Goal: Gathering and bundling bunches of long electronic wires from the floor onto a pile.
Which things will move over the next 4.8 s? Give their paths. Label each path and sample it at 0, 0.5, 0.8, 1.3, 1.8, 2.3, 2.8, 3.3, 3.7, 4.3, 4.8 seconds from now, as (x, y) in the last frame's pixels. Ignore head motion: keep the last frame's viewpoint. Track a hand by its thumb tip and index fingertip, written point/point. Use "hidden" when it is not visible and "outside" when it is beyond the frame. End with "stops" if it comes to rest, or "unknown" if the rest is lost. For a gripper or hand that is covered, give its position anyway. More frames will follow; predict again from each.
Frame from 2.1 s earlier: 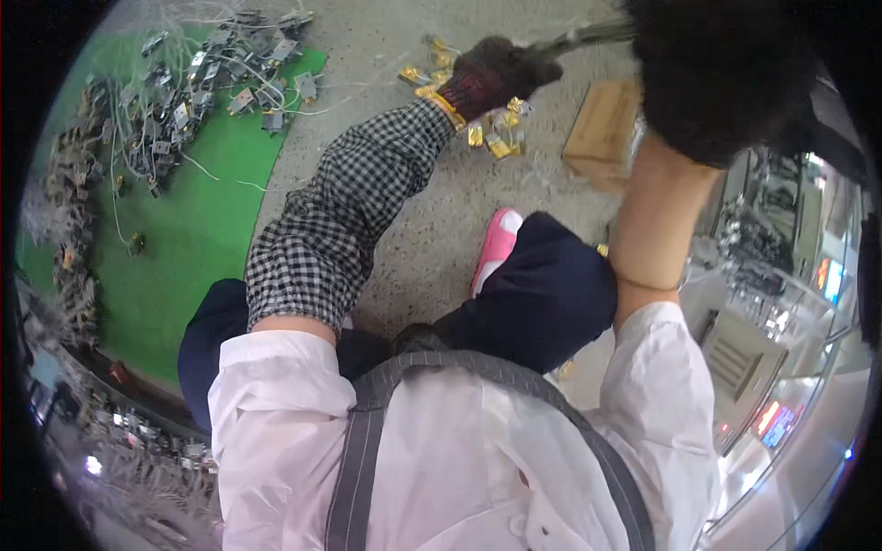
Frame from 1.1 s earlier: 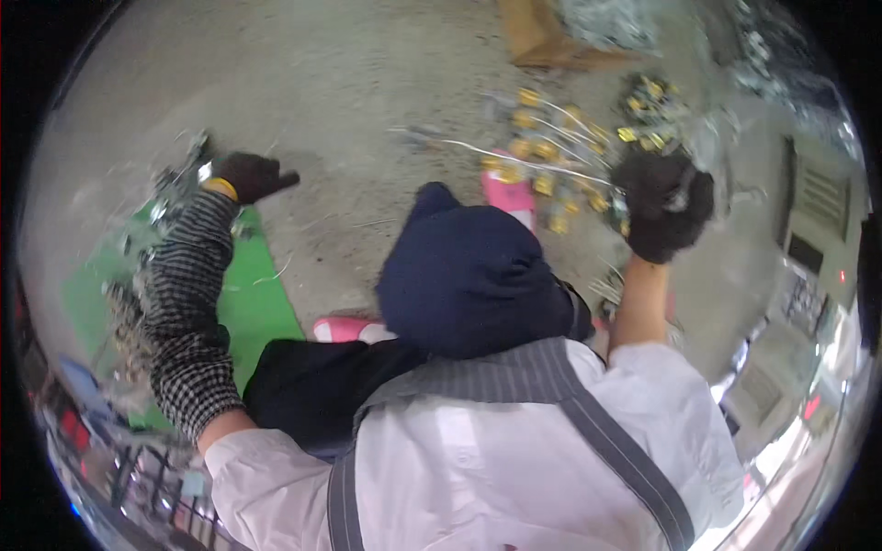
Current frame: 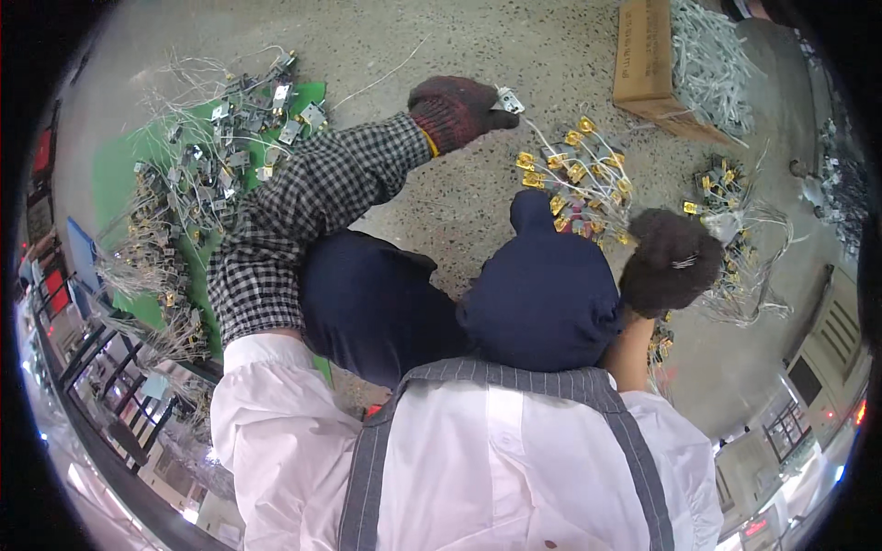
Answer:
bundle of wires with yellow-tipped metal switches: (590, 182) (627, 215) (629, 213) (698, 272) (698, 272) (698, 272) hidden hidden hidden hidden hidden
bundle of wires with gray and yellow metal switches: hidden hidden hidden hidden hidden (326, 209) (336, 207) (273, 239) (258, 230) (243, 230) (250, 222)
left hand: (513, 119)/(477, 113) (538, 133)/(520, 128) (499, 167)/(495, 153) (178, 289)/(198, 283) (91, 192)/(97, 191) (331, 218)/(308, 207) (377, 219)/(371, 204) (278, 235)/(287, 225) (253, 223)/(251, 211) (231, 216)/(242, 208) (233, 213)/(250, 205)
right hand: (720, 244)/(689, 255) (729, 260)/(698, 263) (746, 271)/(722, 278) (777, 205)/(798, 236) (262, 236)/(253, 201) (310, 198)/(320, 190) (270, 219)/(263, 218) (149, 104)/(137, 115) (268, 221)/(272, 212) (240, 73)/(231, 58) (228, 90)/(242, 71)

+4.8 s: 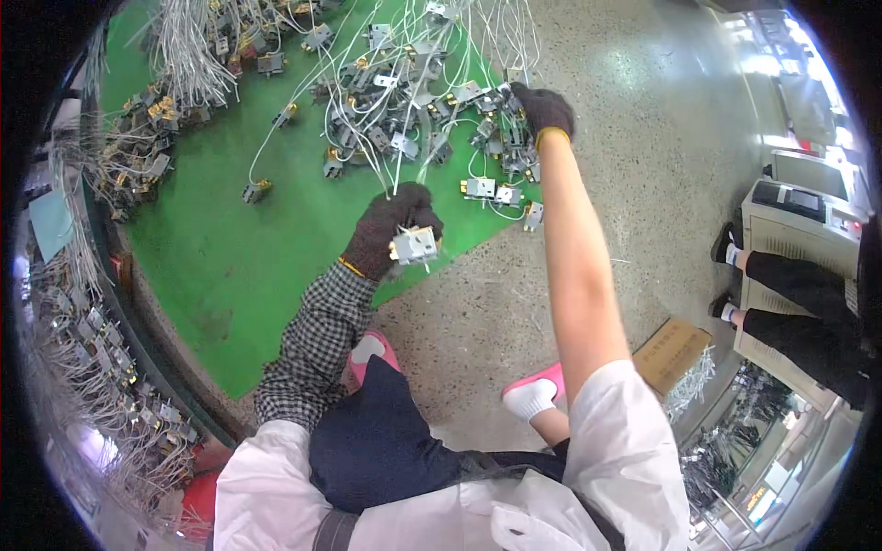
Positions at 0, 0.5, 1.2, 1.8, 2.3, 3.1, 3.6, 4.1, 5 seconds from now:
bundle of wires with gray and yellow metal switches: (407, 220) (409, 230) (432, 235) (408, 254) (402, 256) (397, 255) (381, 250) (418, 249) (409, 244)
left hand: (406, 190)/(421, 204) (428, 192)/(432, 203) (456, 216)/(455, 217) (421, 209)/(426, 220) (409, 204)/(420, 212) (406, 215)/(416, 227) (397, 213)/(403, 219) (444, 215)/(455, 193) (415, 189)/(431, 182)
right hand: (516, 88)/(528, 90) (420, 259)/(422, 241) (439, 278)/(453, 241) (524, 143)/(520, 139) (470, 171)/(485, 167) (457, 106)/(482, 107) (464, 174)/(466, 171) (450, 202)/(443, 187) (455, 318)/(452, 302)

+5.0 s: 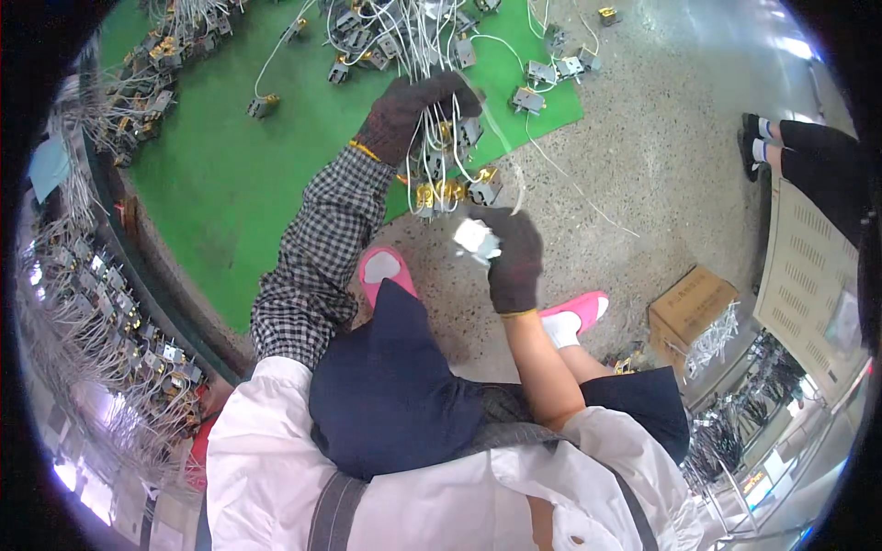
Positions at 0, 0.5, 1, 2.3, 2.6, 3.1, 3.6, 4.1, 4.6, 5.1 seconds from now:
bundle of wires with gray and yellow metal switches: (438, 145) (421, 154) (447, 153) (469, 166) (484, 153) (468, 166) (407, 201) (449, 178) (517, 265) (576, 212)
left hand: (447, 85)/(464, 85) (425, 100)/(438, 101) (452, 96)/(467, 112) (488, 122)/(492, 133) (512, 120)/(514, 120) (496, 138)/(493, 146) (419, 181)/(423, 198) (472, 188)/(475, 183) (498, 351)/(517, 349) (598, 245)/(595, 245)
right hand: (485, 231)/(482, 214) (545, 56)/(556, 51) (592, 77)/(589, 67) (526, 144)/(529, 132) (581, 68)/(588, 55) (584, 38)/(605, 17) outside (479, 108)/(432, 121) unknown

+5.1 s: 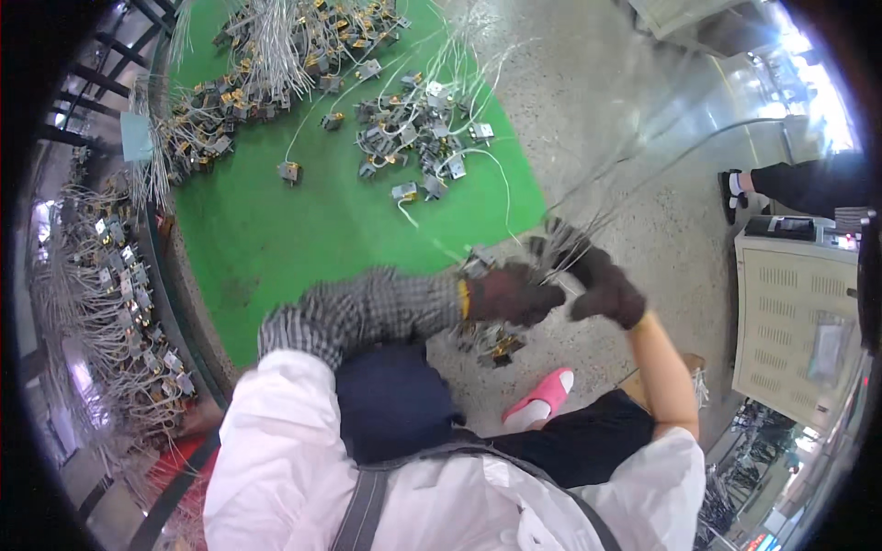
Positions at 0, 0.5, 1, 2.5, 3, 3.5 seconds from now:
bundle of wires with gray and yellow metal switches: (531, 282) (619, 295) (655, 329) (691, 293) (754, 282) (709, 330)
left hand: (550, 308)/(550, 311) (566, 318)/(613, 274) (366, 136)/(391, 119) (711, 284)/(715, 265) (814, 282)/(811, 263) (724, 208)/(716, 169)
right hand: (561, 274)/(559, 222) (639, 252)/(639, 246) (763, 313)/(754, 320) (749, 250)/(754, 246) (787, 301)/(794, 284) (852, 224)/(849, 227)

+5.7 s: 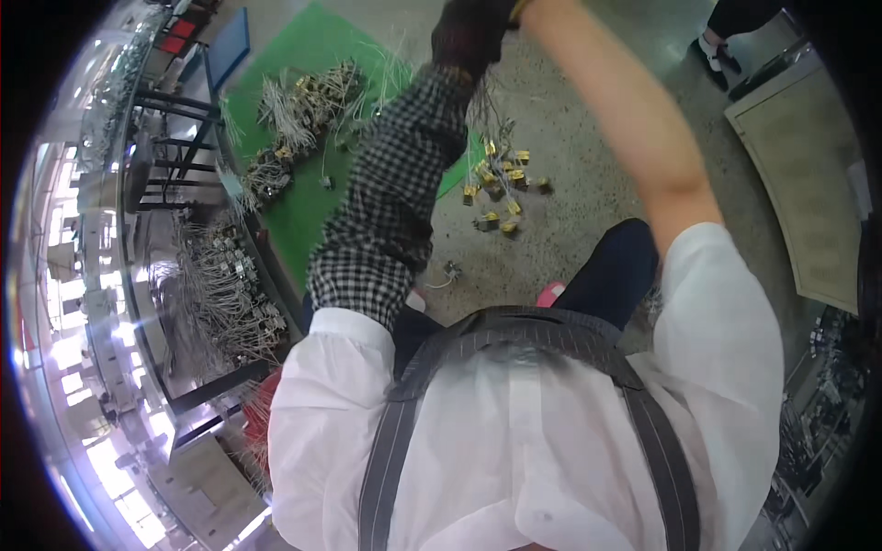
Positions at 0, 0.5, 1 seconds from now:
bundle of wires with gray and yellow metal switches: (496, 158) (550, 187) (558, 206)
left hand: (504, 60)/(502, 12) (581, 103)/(575, 110) (602, 130)/(613, 112)
right hand: outside (523, 23)/(513, 43) (597, 56)/(580, 66)

